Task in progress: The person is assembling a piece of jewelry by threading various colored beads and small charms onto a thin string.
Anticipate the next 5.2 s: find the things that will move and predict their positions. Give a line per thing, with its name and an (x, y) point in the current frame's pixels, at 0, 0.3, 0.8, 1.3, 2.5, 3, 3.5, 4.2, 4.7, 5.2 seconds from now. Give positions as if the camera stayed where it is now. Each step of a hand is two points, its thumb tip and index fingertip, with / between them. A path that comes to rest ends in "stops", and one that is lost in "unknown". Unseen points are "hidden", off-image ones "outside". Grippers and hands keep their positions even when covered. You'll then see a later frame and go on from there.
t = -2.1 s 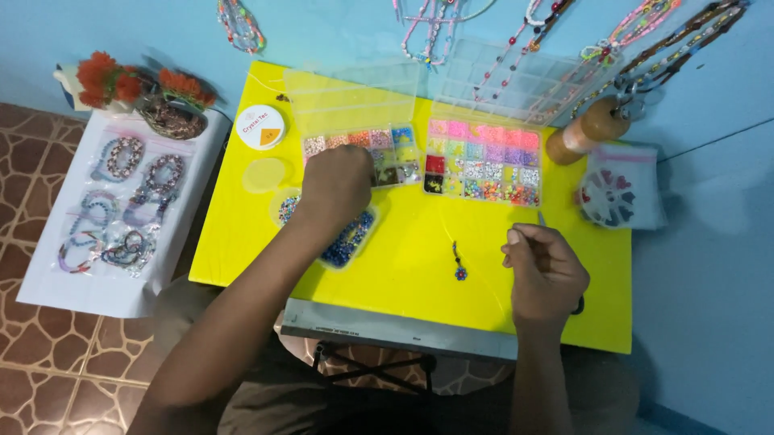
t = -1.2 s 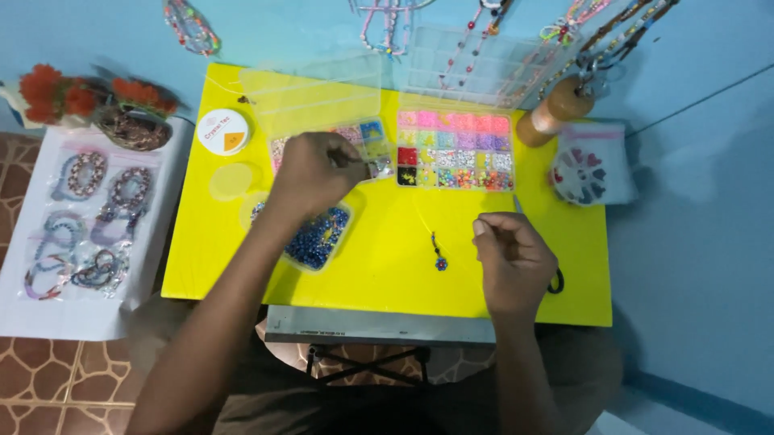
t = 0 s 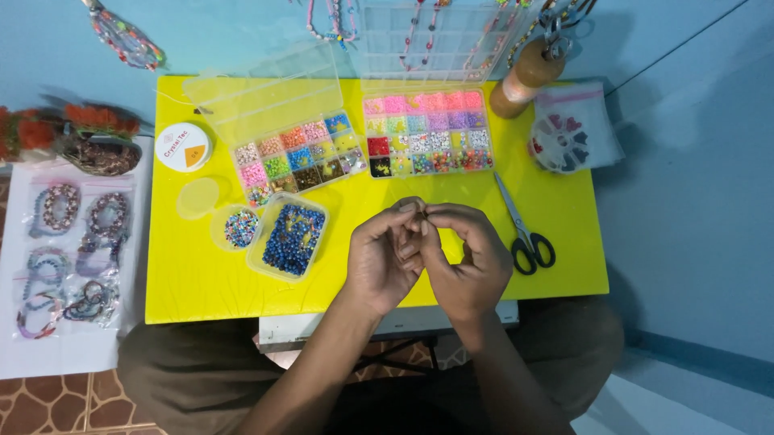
left hand: (408, 204)/(409, 216) (407, 203)/(406, 217) (412, 206)/(414, 219) (416, 212)/(422, 215) (419, 205)/(427, 202) (390, 169)/(397, 170) (383, 153)/(388, 150) (440, 188)/(448, 184) (405, 253)/(414, 218) (422, 271)/(399, 215)
right hand: (421, 222)/(429, 216) (420, 221)/(426, 217) (422, 220)/(430, 214) (424, 218)/(430, 214) (428, 211)/(437, 203) (424, 219)/(421, 209) (424, 228)/(420, 217) (443, 206)/(442, 187) (492, 178)/(493, 171) (481, 183)/(483, 174)

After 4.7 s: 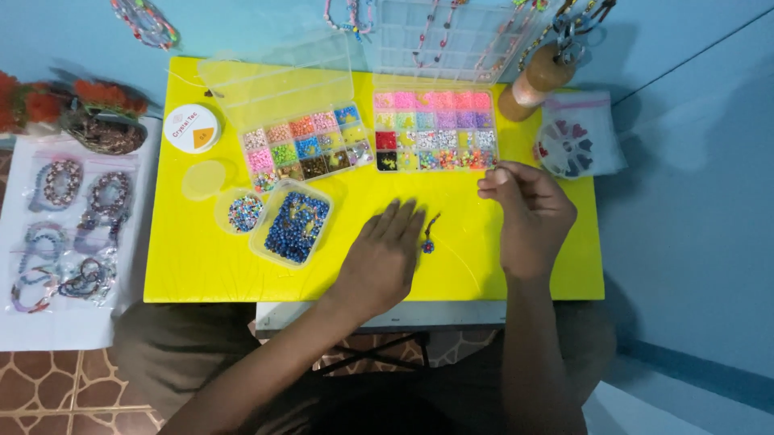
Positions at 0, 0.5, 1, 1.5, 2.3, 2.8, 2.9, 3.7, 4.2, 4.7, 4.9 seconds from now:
dark blue round bead: hidden hidden hidden hidden (436, 206) (445, 210) (445, 210) (447, 209) (453, 215) hidden hidden
left hand: (412, 246)/(423, 212) (428, 265)/(408, 208) (294, 231)/(303, 218) (289, 223)/(299, 218) (431, 210)/(432, 184) (440, 216)/(440, 181) (441, 215)/(440, 179) (441, 214)/(441, 176) (443, 216)/(456, 191) (445, 202)/(471, 197) (441, 173)/(465, 162)
right hand: (503, 176)/(504, 169) (489, 181)/(492, 173) (457, 200)/(458, 193) (469, 205)/(478, 188) (466, 220)/(463, 215) (462, 223)/(462, 215) (463, 223)/(462, 214) (460, 220)/(459, 214) (456, 219)/(455, 213) (458, 218)/(459, 216) (457, 210)/(458, 204)

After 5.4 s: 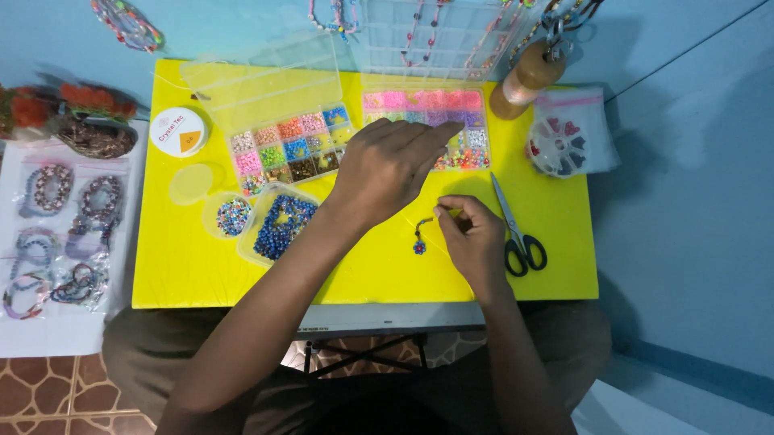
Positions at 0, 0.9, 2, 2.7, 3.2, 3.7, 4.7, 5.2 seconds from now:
clear string with dark beads and blue flower charm: (418, 239) (419, 240) (412, 235) (413, 235) (422, 233) (436, 230) (442, 230) (442, 231)
left hand: (437, 145)/(459, 128) (453, 173)/(479, 161) (289, 165)/(297, 162) (284, 163)/(286, 159) (308, 152)/(314, 144) (428, 171)/(439, 178) (448, 173)/(460, 184) (452, 176)/(462, 186)
right hand: (442, 211)/(439, 203) (473, 206)/(475, 186) (449, 201)/(447, 196) (452, 203)/(451, 199) (450, 206)/(449, 200) (463, 200)/(468, 192) stops

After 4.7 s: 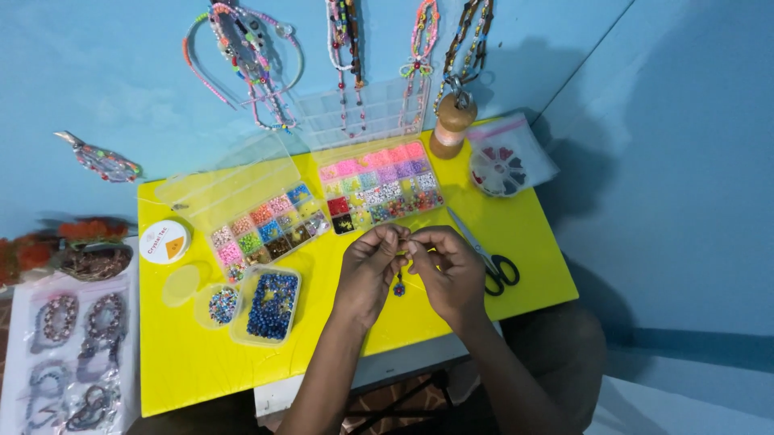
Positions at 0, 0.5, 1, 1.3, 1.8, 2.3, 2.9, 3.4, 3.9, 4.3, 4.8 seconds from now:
left hand: (391, 230)/(406, 237) (395, 233)/(407, 238) (397, 237)/(411, 240) (394, 235)/(406, 240) (395, 237)/(407, 241) (398, 237)/(403, 241) (393, 218)/(391, 219) (364, 186)/(367, 192) (399, 221)/(397, 220) (374, 235)/(368, 232) (292, 242)/(290, 241)
right hand: (416, 249)/(413, 245) (415, 248)/(412, 244) (413, 247)/(412, 243) (414, 246)/(411, 244) (411, 248)/(410, 244) (410, 246)/(409, 236) (410, 244)/(410, 238) (400, 258)/(399, 252) (407, 246)/(404, 224) (403, 247)/(401, 238) (409, 244)/(407, 238)

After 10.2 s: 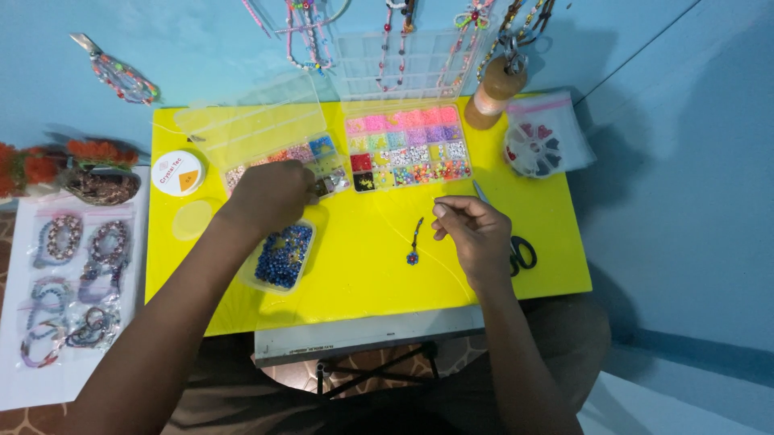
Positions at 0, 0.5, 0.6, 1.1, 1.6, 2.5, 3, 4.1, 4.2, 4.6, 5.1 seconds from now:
left hand: (306, 196)/(303, 192) (310, 197)/(306, 197) (309, 199)/(304, 198) (314, 195)/(312, 193) (314, 197)/(309, 197) (385, 192)/(388, 190) (406, 192)/(417, 198) (409, 196)/(420, 203) (410, 196)/(419, 203) (411, 196)/(422, 204) (417, 205)/(422, 203)
right hand: (439, 210)/(437, 203) (438, 209)/(436, 203) (439, 210)/(437, 204) (439, 209)/(436, 204) (439, 210)/(436, 204) (431, 217)/(428, 209) (426, 216)/(424, 211) stops

